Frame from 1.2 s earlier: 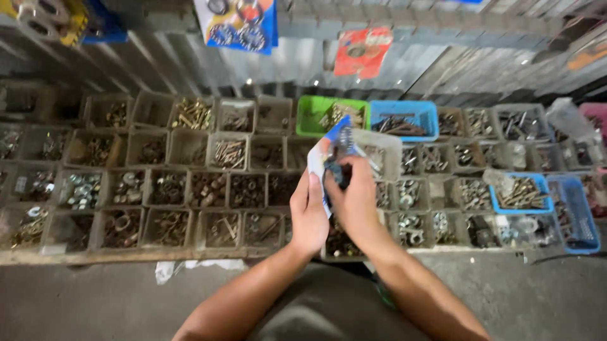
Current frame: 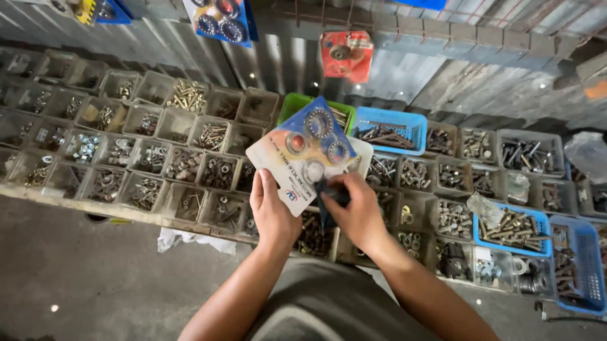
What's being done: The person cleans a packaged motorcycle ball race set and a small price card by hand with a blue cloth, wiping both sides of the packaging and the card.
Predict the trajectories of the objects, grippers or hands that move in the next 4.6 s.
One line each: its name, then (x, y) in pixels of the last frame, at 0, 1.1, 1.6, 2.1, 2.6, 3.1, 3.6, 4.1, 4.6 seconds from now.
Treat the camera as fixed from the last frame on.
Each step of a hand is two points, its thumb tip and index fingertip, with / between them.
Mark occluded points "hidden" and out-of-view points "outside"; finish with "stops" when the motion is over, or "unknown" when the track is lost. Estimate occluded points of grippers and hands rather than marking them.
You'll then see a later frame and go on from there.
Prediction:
blue and white ball race package: (303, 154) (320, 167) (304, 177) (300, 169) (302, 169) (274, 157) (283, 161) (251, 149) (222, 144)
dark blue cloth: (332, 197) (372, 169) (346, 163) (280, 165) (265, 171) (307, 161) (304, 162) (285, 196) (254, 229)
left hand: (263, 168)/(271, 163) (280, 167)/(296, 165) (276, 165)/(291, 172) (280, 158)/(294, 165) (262, 158)/(282, 163) (233, 146)/(250, 144) (245, 148)/(262, 151) (219, 130)/(236, 141) (147, 76)/(173, 80)
right hand: (321, 196)/(329, 184) (369, 169)/(370, 158) (362, 163)/(350, 159) (296, 171)/(288, 165) (280, 167)/(271, 151) (318, 159)/(313, 145) (317, 159)/(308, 143) (285, 220)/(284, 204) (233, 143)/(243, 133)

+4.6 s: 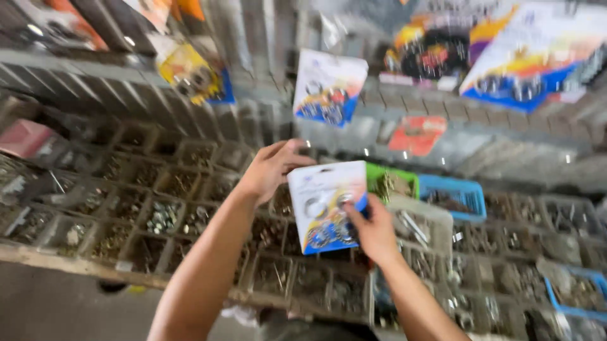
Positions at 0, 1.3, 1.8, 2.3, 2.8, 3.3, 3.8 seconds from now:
blue and white ball race package: (329, 207) (328, 96) stops
left hand: (298, 145)/(305, 150) (309, 105)/(302, 92) (308, 108)/(304, 95) (308, 106)/(304, 100) (310, 104)/(294, 98) stops
right hand: (343, 207)/(349, 198) (340, 96)/(358, 85) (337, 102)/(354, 93) (341, 104)/(352, 102) (341, 105)/(353, 106) stops

